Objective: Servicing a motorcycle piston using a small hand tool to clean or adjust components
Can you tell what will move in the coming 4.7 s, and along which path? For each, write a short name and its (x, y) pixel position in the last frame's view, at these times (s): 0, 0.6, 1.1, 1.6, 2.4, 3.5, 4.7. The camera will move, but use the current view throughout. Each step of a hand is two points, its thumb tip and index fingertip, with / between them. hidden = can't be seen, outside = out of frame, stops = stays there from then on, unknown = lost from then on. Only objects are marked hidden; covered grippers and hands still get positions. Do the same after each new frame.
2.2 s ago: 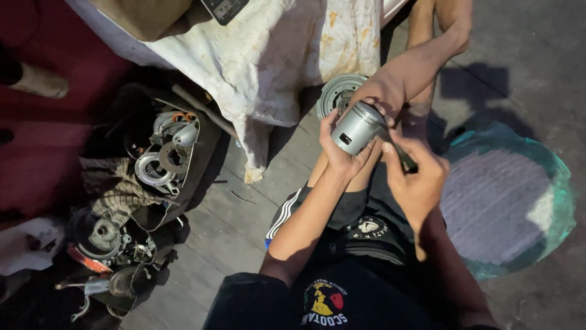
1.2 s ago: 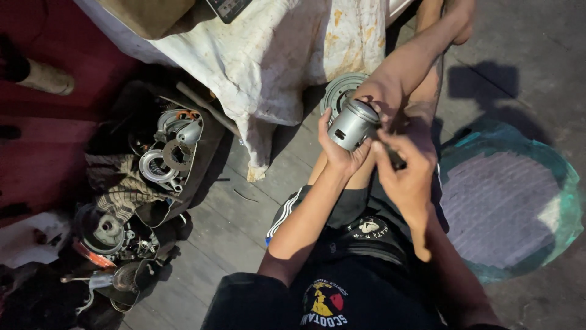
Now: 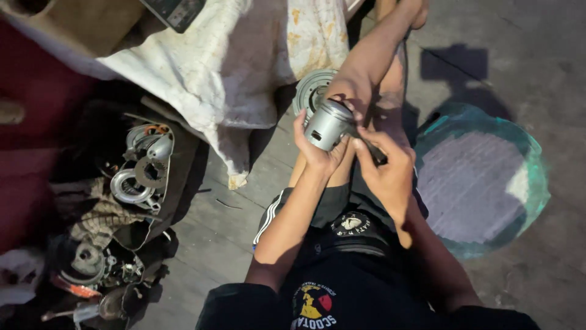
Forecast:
small dark hand brush: (368, 145) (353, 159) (367, 147) (358, 154) (354, 157) (358, 160) (368, 151)
right hand: (350, 145)/(350, 136) (341, 155)/(341, 149) (355, 143)/(354, 136) (344, 150)/(345, 145) (345, 152)/(345, 146) (351, 149)/(349, 144) (352, 149)/(351, 144)

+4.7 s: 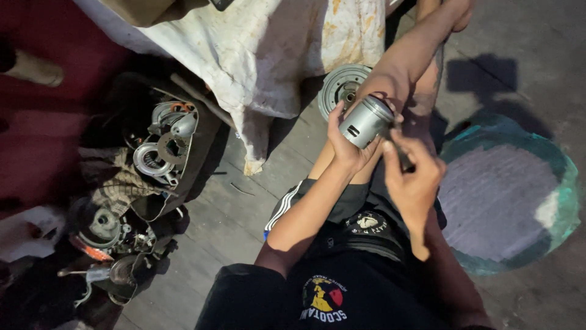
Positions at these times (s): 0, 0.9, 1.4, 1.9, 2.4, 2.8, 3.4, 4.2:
silver metal piston: (366, 122) (367, 121) (368, 122) (374, 125) (384, 133) stops
small dark hand brush: (398, 149) (390, 158) (388, 162) (397, 161) (404, 165) (403, 171) (436, 178) (410, 169)
left hand: (343, 102)/(381, 97) (344, 99)/(382, 95) (344, 101)/(384, 99) (350, 104)/(387, 97) (362, 114)/(396, 103) (362, 120)/(393, 106) (361, 116)/(391, 108) (367, 117)/(392, 110)
right hand: (382, 146)/(382, 141) (380, 149)/(382, 145) (380, 153)/(380, 148) (386, 152)/(389, 147) (391, 160)/(395, 158) (391, 169)/(393, 164) (420, 175)/(421, 162) (405, 172)/(407, 170)

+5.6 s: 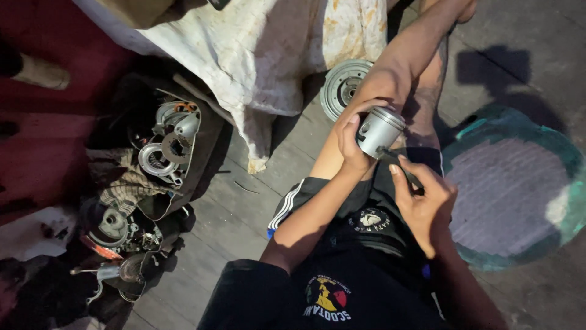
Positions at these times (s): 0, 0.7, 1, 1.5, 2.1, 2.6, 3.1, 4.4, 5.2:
silver metal piston: (380, 132) (384, 131) (383, 132) (371, 128) (371, 126) (370, 117) (377, 131) (374, 120) (379, 134)
small dark hand brush: (399, 167) (437, 165) (421, 146) (431, 157) (421, 153) (423, 148) (413, 139) (411, 140) (402, 162)
left hand: (360, 117)/(388, 103) (361, 114)/(391, 104) (364, 115)/(393, 102) (341, 100)/(367, 88) (341, 105)/(378, 96) (342, 120)/(380, 97) (366, 123)/(380, 112) (359, 119)/(372, 107) (391, 145)/(385, 104)
right hand: (394, 165)/(398, 164) (427, 160)/(432, 154) (411, 142)/(415, 138) (424, 155)/(427, 152) (416, 151)/(419, 149) (418, 149)/(421, 142) (405, 138)/(406, 133) (396, 143)/(398, 141) (407, 167)/(402, 172)

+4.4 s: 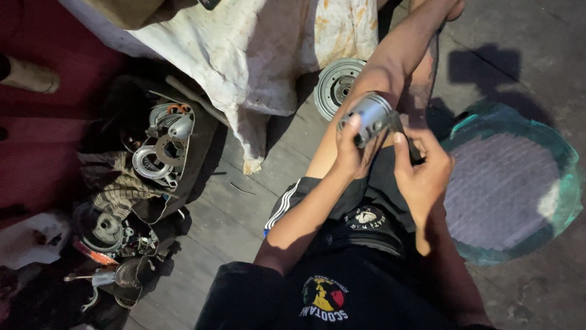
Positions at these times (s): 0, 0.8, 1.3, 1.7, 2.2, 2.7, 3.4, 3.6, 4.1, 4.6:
silver metal piston: (368, 118) (373, 132) (378, 135) (384, 135) (343, 102) (371, 103) (394, 138) (397, 140) (389, 125) (367, 122)
small dark hand brush: (405, 138) (396, 160) (394, 162) (405, 164) (434, 166) (416, 120) (425, 113) (435, 110) (423, 133) (376, 154)
left hand: (353, 118)/(366, 106) (385, 142)/(378, 102) (387, 153)/(399, 114) (400, 153)/(405, 113) (326, 91)/(348, 85) (340, 86)/(372, 86) (380, 134)/(403, 121) (385, 133)/(403, 122) (367, 106)/(395, 100) (338, 109)/(364, 101)
right hand: (390, 140)/(392, 138) (401, 164)/(397, 169) (397, 163)/(393, 170) (398, 168)/(397, 169) (432, 177)/(433, 168) (420, 138)/(423, 115) (428, 125)/(431, 115) (433, 126)/(441, 114) (426, 143)/(431, 126) (377, 150)/(376, 140)

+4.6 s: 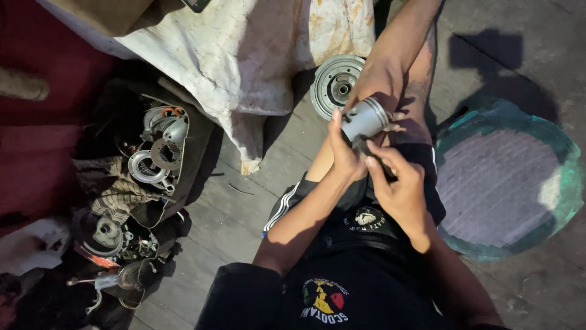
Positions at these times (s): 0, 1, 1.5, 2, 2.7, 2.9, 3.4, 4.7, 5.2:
silver metal piston: (364, 122) (371, 122) (372, 122) (368, 125) (375, 127) stops
small dark hand brush: (374, 158) (402, 129) (400, 137) (383, 152) (405, 138) (406, 138) (385, 156) (406, 134) (404, 142)
left hand: (334, 109)/(361, 100) (346, 114)/(362, 103) (358, 112)/(364, 96) (352, 119)/(370, 102) (363, 123)/(377, 106) (367, 123)/(379, 106) (362, 120)/(372, 103) (353, 108)/(366, 99) (360, 111)/(370, 101)
right hand: (375, 154)/(373, 143) (395, 136)/(393, 132) (397, 143)/(396, 138) (389, 155)/(391, 146) (402, 148)/(404, 141) (403, 148)/(403, 141) (389, 156)/(390, 151) (400, 139)/(399, 132) (393, 147)/(394, 144)

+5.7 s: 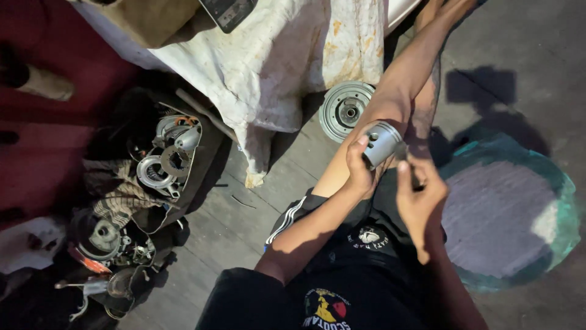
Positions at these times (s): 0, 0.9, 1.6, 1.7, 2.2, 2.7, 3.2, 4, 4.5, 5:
small dark hand brush: (407, 162) (401, 158) (391, 175) (414, 157) (410, 164) (375, 170) (381, 172) (389, 172) (390, 171) (407, 167)
left hand: (362, 135)/(373, 122) (354, 134)/(373, 122) (372, 136)/(386, 110) (373, 135)/(388, 109) (364, 123)/(388, 112) (358, 113)/(382, 119) (362, 134)/(380, 111) (367, 134)/(386, 113) (372, 136)/(387, 115) (380, 140)/(387, 118)
right hand: (405, 167)/(405, 161) (389, 162)/(389, 161) (389, 168)/(391, 164) (402, 161)/(402, 155) (407, 168)/(412, 157) (379, 169)/(376, 165) (382, 169)/(381, 163) (388, 168)/(387, 165) (386, 167)/(386, 163) (400, 162)/(398, 156)

